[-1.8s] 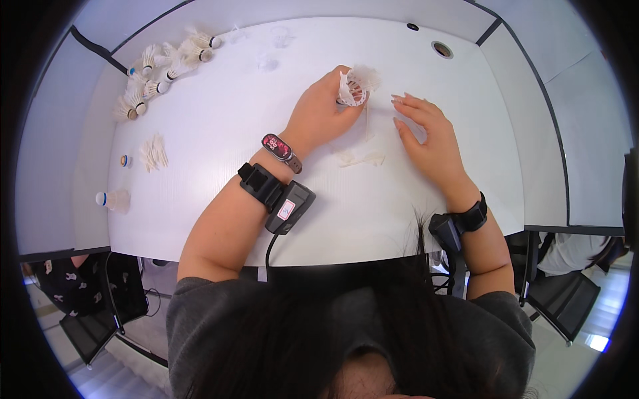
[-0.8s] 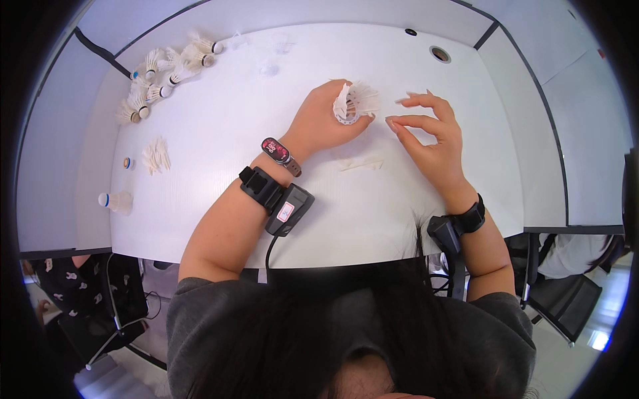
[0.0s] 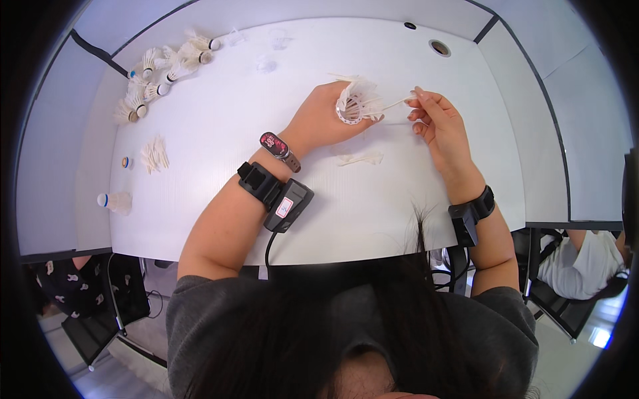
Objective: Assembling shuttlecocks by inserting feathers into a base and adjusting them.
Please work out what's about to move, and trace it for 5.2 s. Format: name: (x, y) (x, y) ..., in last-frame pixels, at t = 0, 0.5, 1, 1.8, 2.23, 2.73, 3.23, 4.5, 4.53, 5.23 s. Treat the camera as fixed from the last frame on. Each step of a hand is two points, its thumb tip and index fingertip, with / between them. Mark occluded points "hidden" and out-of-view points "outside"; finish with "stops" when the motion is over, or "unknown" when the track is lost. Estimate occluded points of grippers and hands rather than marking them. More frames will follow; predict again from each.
partly assembled white shuttlecock: (356, 103) (355, 103) (354, 101) (354, 96) (357, 88) (360, 103) (359, 102) (366, 104) stops
white feather: (395, 104) (397, 102) (396, 102) (397, 100) (394, 105) (388, 103) (387, 100) (383, 101) stops
left hand: (375, 117)/(374, 94) (371, 115)/(373, 97) (369, 113)/(371, 97) (371, 108)/(368, 90) (378, 110)/(363, 82) (377, 118)/(370, 92) (375, 116)/(369, 88) (374, 117)/(372, 98) stops
right hand: (420, 89)/(413, 94) (418, 89)/(415, 98) (418, 87)/(415, 101) (416, 90)/(409, 104) (412, 98)/(412, 112) (400, 101)/(406, 108) (399, 101)/(406, 107) (391, 105)/(395, 108) (391, 105)/(395, 107) (387, 108)/(391, 108)

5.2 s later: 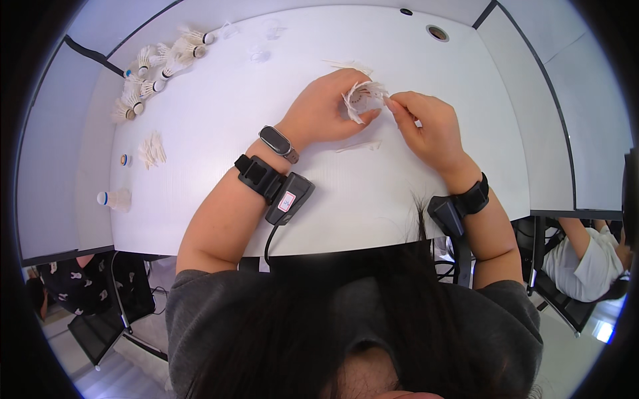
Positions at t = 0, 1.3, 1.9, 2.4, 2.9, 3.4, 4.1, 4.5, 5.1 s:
partly assembled white shuttlecock: (364, 101) (366, 96) (346, 77) (344, 74) (323, 64) (321, 65) (327, 65) (329, 66) (335, 65)
left hand: (373, 111)/(371, 90) (374, 109)/(374, 88) (360, 87)/(351, 65) (356, 83)/(344, 65) (342, 72)/(330, 57) (337, 73)/(325, 58) (343, 75)/(332, 59) (346, 78)/(335, 61) (351, 80)/(338, 60)
right hand: (389, 101)/(393, 101) (393, 98)/(395, 94) (416, 69)/(409, 80) unknown

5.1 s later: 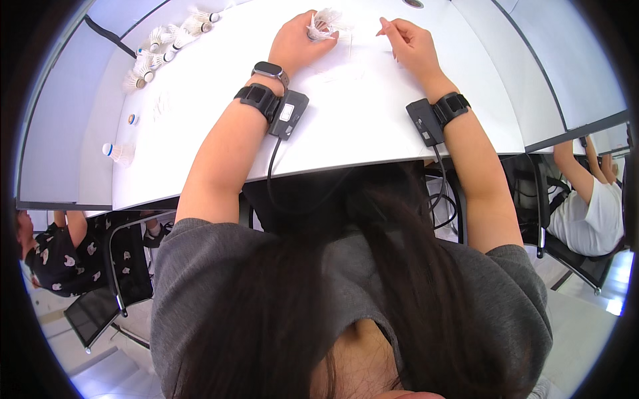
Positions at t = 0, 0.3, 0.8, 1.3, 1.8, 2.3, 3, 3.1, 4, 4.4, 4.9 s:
right hand: (381, 23)/(381, 36) (382, 23)/(380, 37) (426, 155)/(451, 160) (419, 170)/(420, 173) (420, 125)/(422, 118) (415, 125)/(418, 117) (409, 132)/(413, 123) (410, 134)/(413, 124) (445, 151)/(432, 132) (354, 15)/(355, 22) (359, 50)/(353, 36)

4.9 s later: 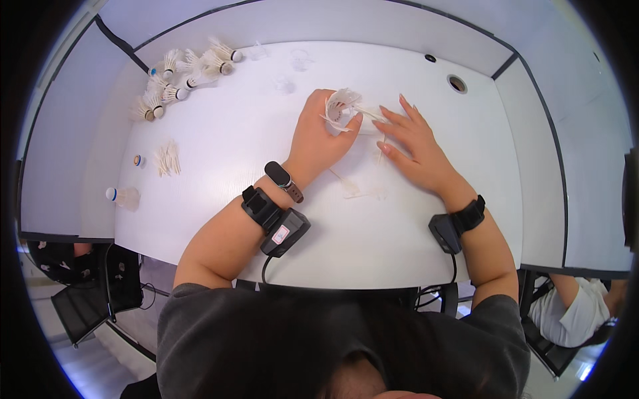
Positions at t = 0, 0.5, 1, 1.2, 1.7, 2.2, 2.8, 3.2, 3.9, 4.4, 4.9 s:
partly assembled white shuttlecock: (342, 109) (356, 115) (358, 129) (358, 129) (362, 133) (366, 145) (365, 134) (366, 128) (376, 152) (376, 149) (374, 146)
white feather: (371, 115) (387, 128) (399, 122) (403, 130) (393, 142) (404, 141) (412, 137) (401, 157) stops
left hand: (359, 118)/(348, 101) (368, 125)/(357, 112) (371, 133)/(360, 120) (370, 133)/(362, 119) (374, 139)/(380, 117) (382, 151)/(379, 141) (379, 143)/(379, 130) (383, 142)/(378, 132) (385, 160)/(389, 140) (382, 155)/(386, 132) (380, 157)/(386, 134)
right hand: (382, 145)/(379, 123) (405, 134)/(401, 129) (411, 130)/(406, 124) (412, 127)/(407, 122) (401, 140)/(392, 131) (426, 116)/(405, 110) (414, 132)/(420, 150) (408, 155)/(421, 169) (403, 156)/(417, 167) (406, 156)/(420, 169) (408, 158)/(422, 170)

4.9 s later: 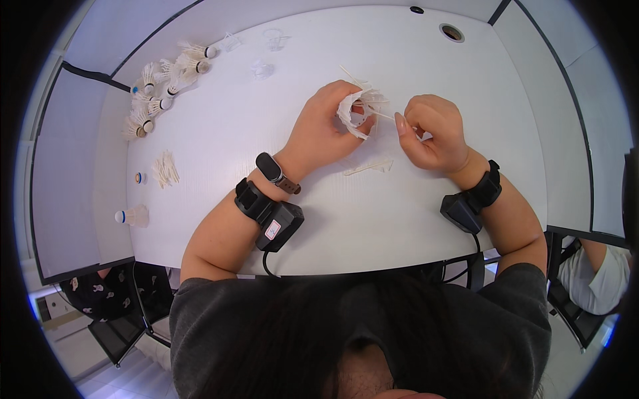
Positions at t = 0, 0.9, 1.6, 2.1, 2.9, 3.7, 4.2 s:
right hand: (398, 118)/(417, 130) (393, 120)/(413, 130) (394, 119)/(407, 126) (392, 118)/(407, 127) (393, 109)/(398, 114) (395, 110)/(401, 119) (392, 115)/(398, 125)

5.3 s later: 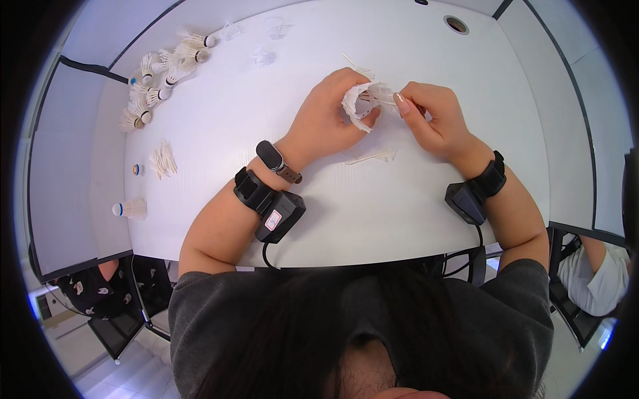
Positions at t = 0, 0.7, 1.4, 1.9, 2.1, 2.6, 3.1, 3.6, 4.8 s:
partly assembled white shuttlecock: (366, 104) (362, 103) (360, 102) (361, 103) (361, 103) (367, 108) (366, 112) (357, 89) (337, 68)
white feather: (388, 100) (383, 105) (384, 101) (381, 102) (381, 102) (381, 105) (378, 109) hidden hidden
left hand: (375, 111)/(373, 90) (369, 110)/(367, 86) (370, 110)/(366, 94) (369, 113)/(366, 97) (370, 113)/(367, 96) (375, 114)/(373, 98) (377, 114)/(372, 100) (371, 103)/(363, 82) (346, 79)/(341, 57)
right hand: (397, 98)/(405, 110) (387, 108)/(391, 116) (390, 102)/(395, 108) (388, 108)/(398, 114) (388, 109)/(398, 112) (384, 109)/(393, 116) (378, 109)/(389, 123) (402, 82)/(397, 103) (388, 95)/(383, 89)

